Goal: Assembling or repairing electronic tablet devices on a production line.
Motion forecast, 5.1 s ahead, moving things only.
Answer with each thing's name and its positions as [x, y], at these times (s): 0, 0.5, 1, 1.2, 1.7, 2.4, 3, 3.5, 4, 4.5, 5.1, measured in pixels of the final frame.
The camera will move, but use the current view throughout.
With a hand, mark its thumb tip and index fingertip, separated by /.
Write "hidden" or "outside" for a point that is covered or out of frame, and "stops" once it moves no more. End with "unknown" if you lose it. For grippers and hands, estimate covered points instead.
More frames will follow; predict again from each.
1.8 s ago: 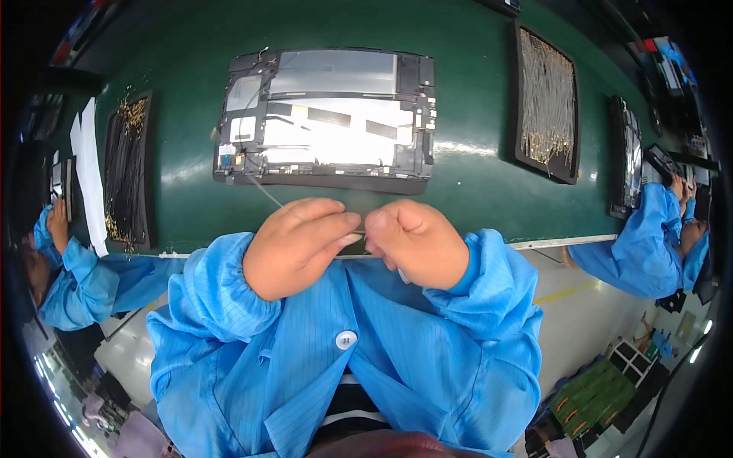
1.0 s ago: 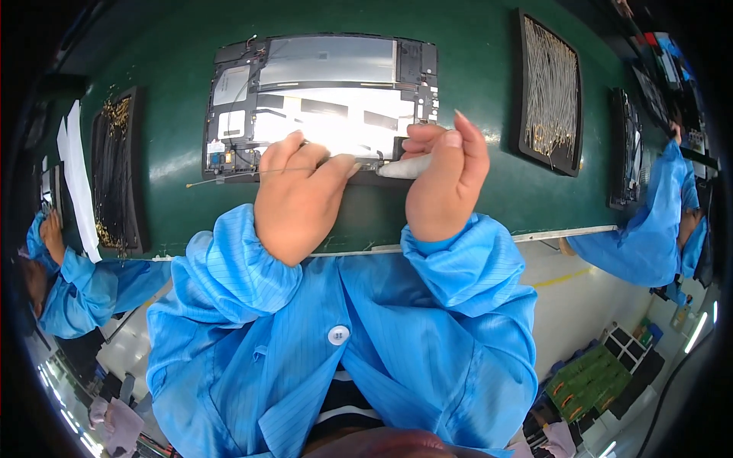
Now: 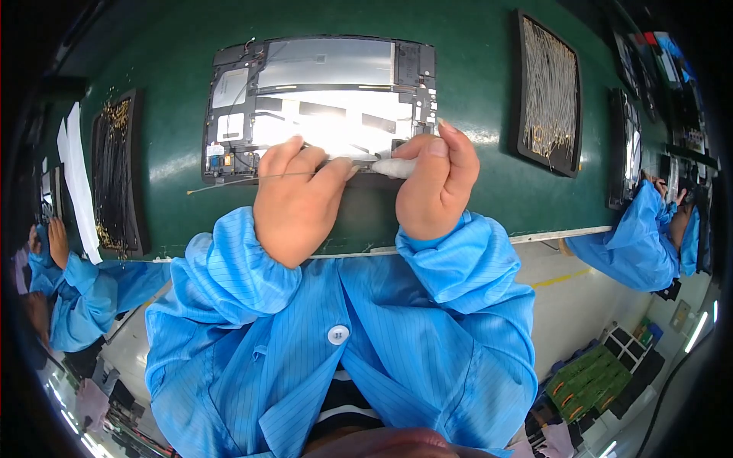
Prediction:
open tablet chassis: [321, 109] [321, 109] [312, 117] [265, 54] outside outside hidden hidden hidden hidden hidden
open tablet chassis: hidden hidden outside outside outside [316, 46] [319, 99] stops
white wrapped pointed tool: [395, 168] [421, 197] [442, 221] [400, 142] [421, 1] [312, 194] [324, 273] [272, 197] [291, 180] [317, 159] [294, 154]
thin black antenna cable: hidden hidden hidden hidden hidden hidden hidden hidden [156, 209] [173, 181] [175, 181]
left hand: [337, 181]/[344, 167] [329, 176]/[337, 158] [204, 156]/[192, 136] [166, 127]/[156, 122] [202, 121]/[192, 115] [220, 80]/[235, 73] [155, 159]/[142, 146] [207, 176]/[203, 161] [252, 223]/[259, 198] [260, 186]/[267, 165] [260, 188]/[264, 164]
right hand: [433, 150]/[442, 120] [366, 138]/[369, 104] [407, 150]/[401, 160] [374, 51]/[364, 79] outside [291, 120]/[292, 144] [301, 275]/[286, 246] [246, 208]/[247, 189] [276, 211]/[274, 219] [334, 119]/[338, 93] [304, 137]/[299, 125]

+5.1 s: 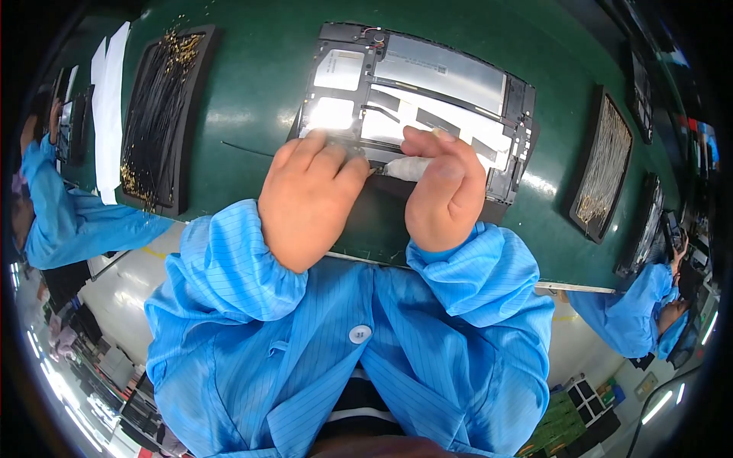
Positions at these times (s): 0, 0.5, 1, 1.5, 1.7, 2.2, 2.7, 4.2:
white wrapped pointed tool: [409, 169] [406, 146] [413, 156] hidden hidden hidden hidden [497, 197]
thin black antenna cable: [261, 152] [306, 161] [334, 194] [335, 189] [336, 170] [394, 59] stops
left hand: [345, 184]/[357, 160] [296, 165]/[299, 171] [335, 223]/[339, 210] [330, 206]/[335, 192] [334, 192]/[343, 179] [306, 161]/[326, 167] [307, 160]/[326, 168] [422, 187]/[438, 177]
right hand: [431, 160]/[417, 140] [437, 97]/[420, 93] [443, 95]/[424, 84] [371, 142]/[369, 116] [357, 141]/[355, 121] [430, 140]/[430, 132] [579, 231]/[583, 229] [539, 192]/[529, 161]

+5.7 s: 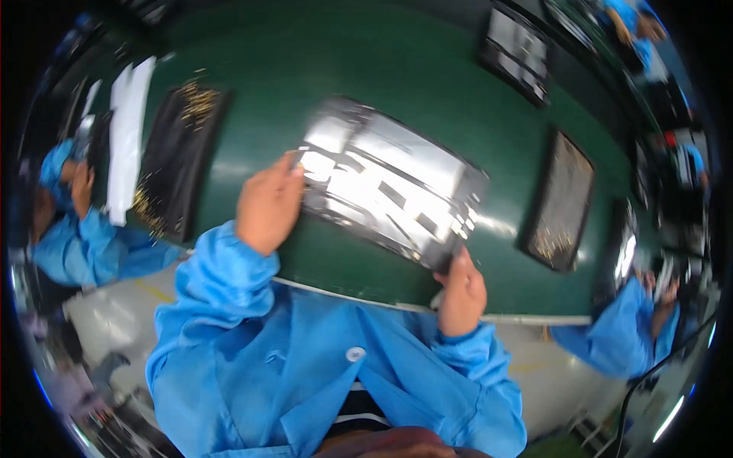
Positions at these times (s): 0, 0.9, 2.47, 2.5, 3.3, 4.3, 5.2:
open tablet chassis: [389, 183] outside outside outside outside hidden hidden
open tablet chassis: [517, 53] [501, 40] [395, 193] stops
white wrapped pointed tool: [438, 300] [475, 82] [377, 308] [377, 306] [368, 298] [397, 314] [396, 246]
thin black antenna cable: hidden hidden hidden hidden hidden [359, 279] [263, 252]
left hand: [300, 172]/[295, 158] [312, 135]/[306, 138] [315, 125]/[301, 115] [303, 118]/[284, 108] [190, 119]/[193, 123] [335, 283]/[355, 265] [342, 252]/[353, 240]
right hand: [461, 261]/[451, 255] [466, 60]/[465, 62] [340, 290]/[329, 274] [340, 283]/[331, 267] [344, 263]/[337, 251] [371, 280]/[362, 285] [423, 233]/[417, 211]

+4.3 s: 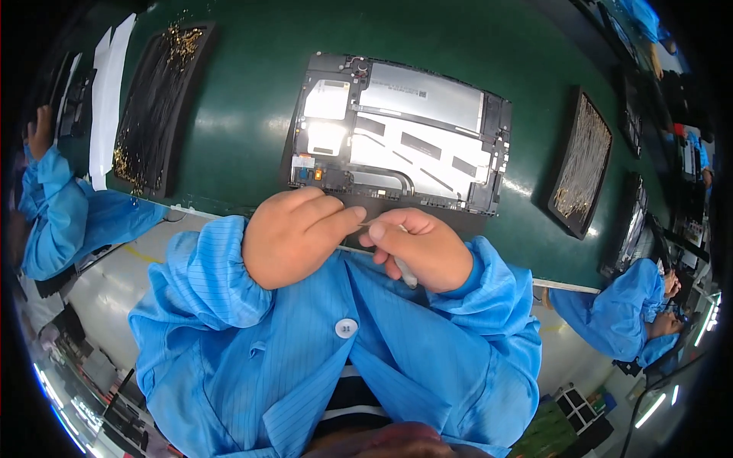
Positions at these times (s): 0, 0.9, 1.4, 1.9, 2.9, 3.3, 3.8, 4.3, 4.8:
white wrapped pointed tool: [404, 269] [405, 189] [393, 189] [395, 188] [393, 175] [393, 188] hidden hidden hidden
thin black antenna cable: [360, 228] [251, 202] [250, 202] [248, 204] [269, 165] [333, 215] [360, 164] [390, 113] [390, 113]
left hand: [333, 232]/[356, 211] [341, 197]/[353, 183] [344, 198]/[352, 183] [345, 199]/[353, 183] [264, 160]/[269, 158] [331, 225]/[334, 213] [312, 193]/[318, 200] [287, 175]/[310, 193] [296, 181]/[315, 196]
right hand: [375, 228]/[364, 235] [438, 173]/[429, 149] [423, 172]/[397, 162] [430, 169]/[401, 163] [423, 130]/[407, 124] [416, 132]/[400, 121] [331, 158]/[336, 155] [561, 198]/[565, 201] [574, 198]/[571, 200]

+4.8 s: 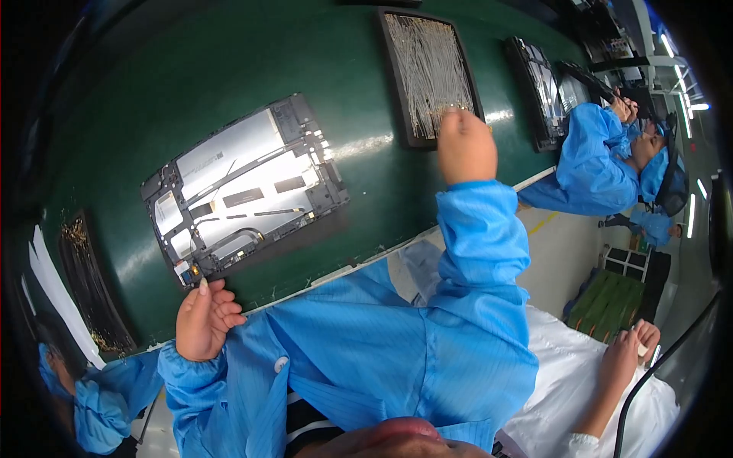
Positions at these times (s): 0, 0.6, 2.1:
thin gray antenna cable: hidden [460, 110] [209, 285]
left hand: [200, 284]/[223, 283] [229, 283]/[238, 278] [283, 237]/[280, 228]
right hand: [442, 113]/[446, 115] [455, 117]/[461, 119] [346, 174]/[342, 155]

